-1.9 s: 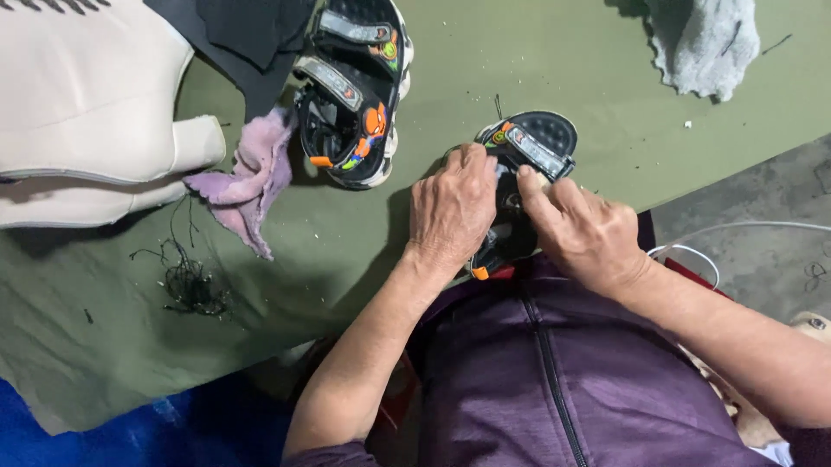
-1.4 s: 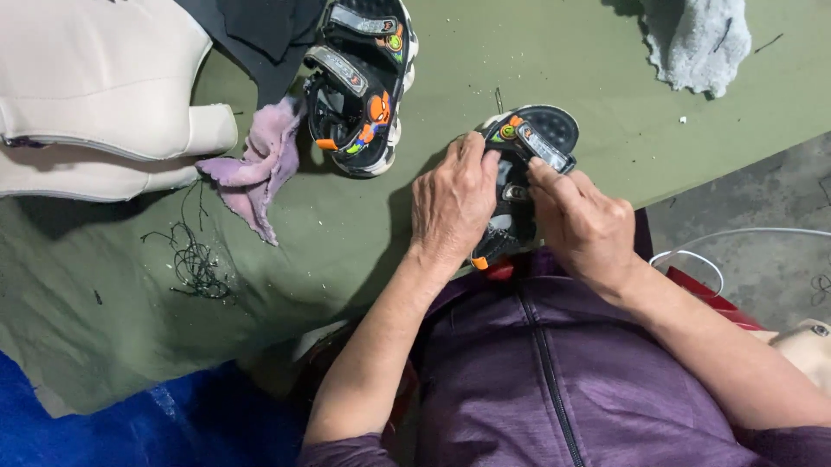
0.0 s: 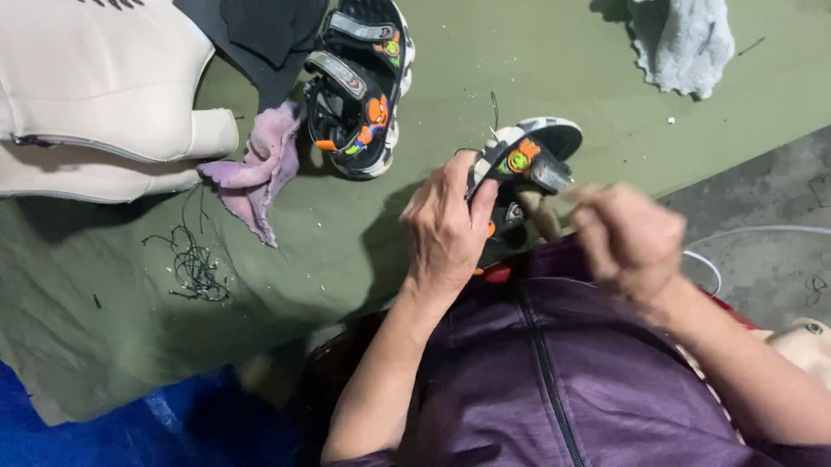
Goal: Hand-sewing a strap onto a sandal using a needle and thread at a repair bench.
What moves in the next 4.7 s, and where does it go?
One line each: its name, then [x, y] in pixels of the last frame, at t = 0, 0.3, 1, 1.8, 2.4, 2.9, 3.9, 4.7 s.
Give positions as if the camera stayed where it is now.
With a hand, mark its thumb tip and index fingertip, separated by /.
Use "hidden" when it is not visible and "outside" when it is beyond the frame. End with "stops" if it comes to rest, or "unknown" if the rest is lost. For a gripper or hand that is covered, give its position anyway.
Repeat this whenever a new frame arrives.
black child's sandal with cartoon decorations: [509, 185] [532, 254] [541, 305] [536, 314] [553, 330] [530, 324] [496, 192] [492, 189]
wooden-handled stitching awl: [541, 215] [557, 298] [555, 345] [555, 348] [572, 374] [566, 361] [514, 190] [514, 202]
black sewing thread: [495, 112] [499, 167] [536, 237] [567, 245] [536, 274] [511, 222] [469, 135] hidden
left hand: [494, 177]/[472, 157] [508, 248]/[486, 223] [518, 289]/[513, 268] [512, 299]/[513, 275] [530, 315]/[529, 280] [510, 305]/[509, 267] [473, 168]/[460, 147] [468, 166]/[458, 143]
right hand: [578, 203]/[572, 189] [558, 148]/[528, 134] [545, 236]/[544, 231] [580, 269]/[584, 267] [523, 267]/[524, 269] [552, 181]/[548, 168] [505, 201]/[528, 184] [511, 205]/[527, 199]

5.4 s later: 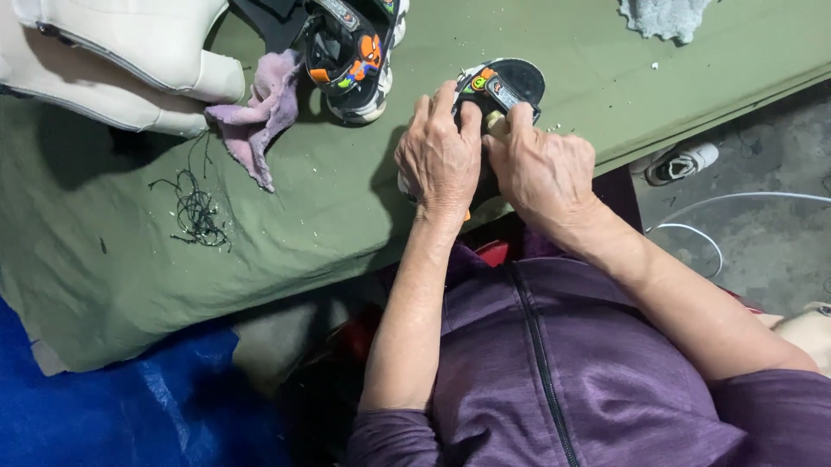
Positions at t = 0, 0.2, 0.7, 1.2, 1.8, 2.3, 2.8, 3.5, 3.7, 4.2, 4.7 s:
black child's sandal with cartoon decorations: [483, 130] [482, 128] [483, 129] [481, 129] [483, 130] [484, 130] [485, 128] [483, 129] [483, 128] [485, 129] [510, 161]
wooden-handled stitching awl: [499, 126] [498, 126] [500, 126] [500, 133] [503, 131] [504, 125] [510, 126] [508, 134] [507, 132] [509, 133] [532, 200]
black sewing thread: hidden hidden hidden hidden hidden hidden hidden [461, 74] [459, 74] [454, 73] [470, 89]
left hand: [458, 107]/[454, 84] [458, 106]/[452, 86] [459, 105]/[452, 84] [458, 104]/[452, 82] [456, 108]/[452, 82] [460, 107]/[451, 84] [457, 109]/[452, 83] [453, 108]/[451, 83] [455, 106]/[451, 85] [457, 107]/[456, 83] [488, 133]/[495, 109]
right hand: [493, 132]/[521, 133] [495, 136]/[517, 131] [503, 123]/[508, 150] [498, 142]/[513, 139] [504, 128]/[509, 157] [507, 118]/[506, 143] [500, 131]/[516, 147] [501, 142]/[504, 156] [502, 141]/[509, 156] [503, 139]/[509, 156] [567, 33]/[545, 37]

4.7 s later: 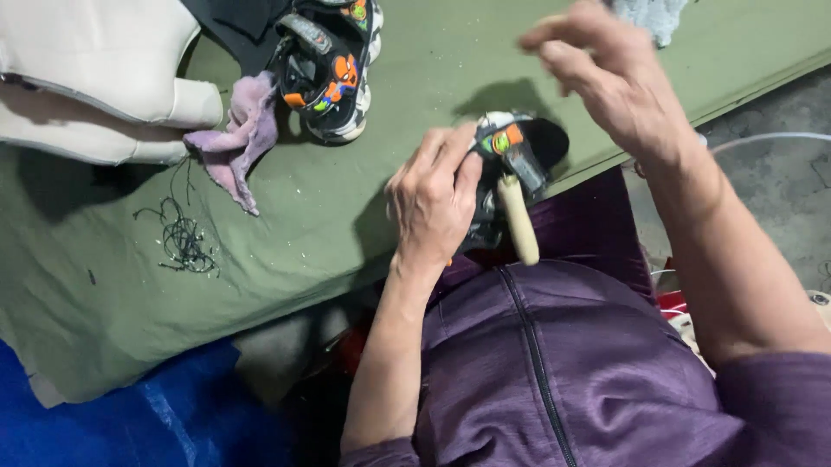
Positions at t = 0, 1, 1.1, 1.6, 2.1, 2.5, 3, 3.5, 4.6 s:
black child's sandal with cartoon decorations: [493, 179] [480, 211] [484, 210] [454, 201] [464, 206] [467, 210] [468, 215] [507, 251] [457, 147]
wooden-handled stitching awl: [517, 217] [497, 258] [501, 257] [478, 246] [491, 246] [495, 249] [496, 257] [536, 306] [481, 149]
black sewing thread: [448, 106] [489, 147] [488, 146] [515, 119] [449, 145] [440, 149] [467, 163] [498, 189] hidden
left hand: [469, 152]/[474, 127] [455, 197]/[457, 171] [460, 197]/[460, 168] [432, 191]/[422, 153] [446, 196]/[422, 153] [445, 193]/[448, 154] [448, 205]/[450, 169] [481, 230]/[494, 188] [428, 132]/[428, 95]
right hand: [541, 50]/[520, 53] [497, 153]/[503, 155] [493, 147]/[501, 149] [532, 110]/[540, 109] [483, 174]/[481, 166] [469, 177]/[471, 167] [474, 162]/[479, 154] [440, 197]/[445, 203] [477, 161]/[491, 145]

